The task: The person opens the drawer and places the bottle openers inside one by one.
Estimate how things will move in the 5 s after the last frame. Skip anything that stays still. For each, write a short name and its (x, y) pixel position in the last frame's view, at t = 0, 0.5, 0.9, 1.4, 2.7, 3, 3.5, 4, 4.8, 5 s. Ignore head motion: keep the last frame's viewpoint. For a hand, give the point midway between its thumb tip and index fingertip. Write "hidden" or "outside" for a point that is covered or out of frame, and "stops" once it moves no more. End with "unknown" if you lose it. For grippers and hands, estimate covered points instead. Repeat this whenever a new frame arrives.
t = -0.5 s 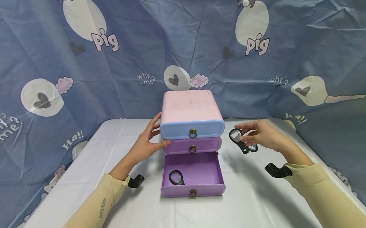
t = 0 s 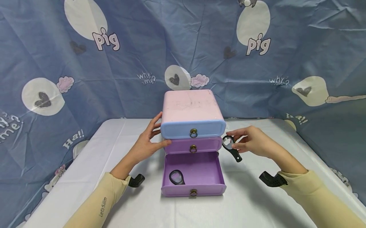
black bottle opener: (231, 147) (231, 152) (228, 155) (220, 159) (194, 171) (194, 174) (194, 175) stops
right hand: (224, 141) (223, 147) (220, 150) (212, 154) (186, 167) stops

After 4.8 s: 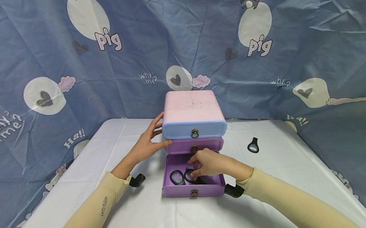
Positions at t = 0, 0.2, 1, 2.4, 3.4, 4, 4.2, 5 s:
right hand: (186, 170) (187, 170) (204, 154) (242, 139) (248, 144) (251, 148) (249, 150) (245, 151)

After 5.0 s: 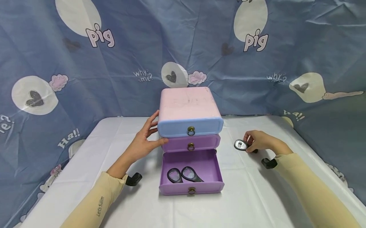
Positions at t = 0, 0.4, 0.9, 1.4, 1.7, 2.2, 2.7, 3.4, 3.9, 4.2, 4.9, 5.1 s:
black bottle opener: (244, 146) (241, 146) (239, 147) (239, 146) (237, 145) (233, 148) (227, 154) (215, 162) (208, 164) (204, 169) stops
right hand: (242, 147) (240, 146) (237, 145) (236, 143) (235, 143) (232, 145) (225, 152) (212, 159) (204, 160) (202, 161) (193, 185) (189, 201)

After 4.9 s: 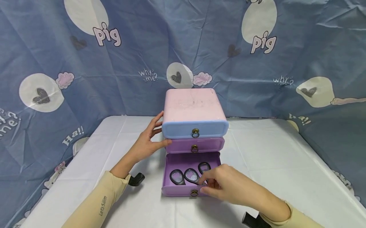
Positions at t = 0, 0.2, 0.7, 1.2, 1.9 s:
purple drawer with brass ring pull: (194, 177) (194, 177) (194, 177) (194, 175) (194, 160)
right hand: (196, 188) (192, 204) (192, 212) (193, 198) (194, 175)

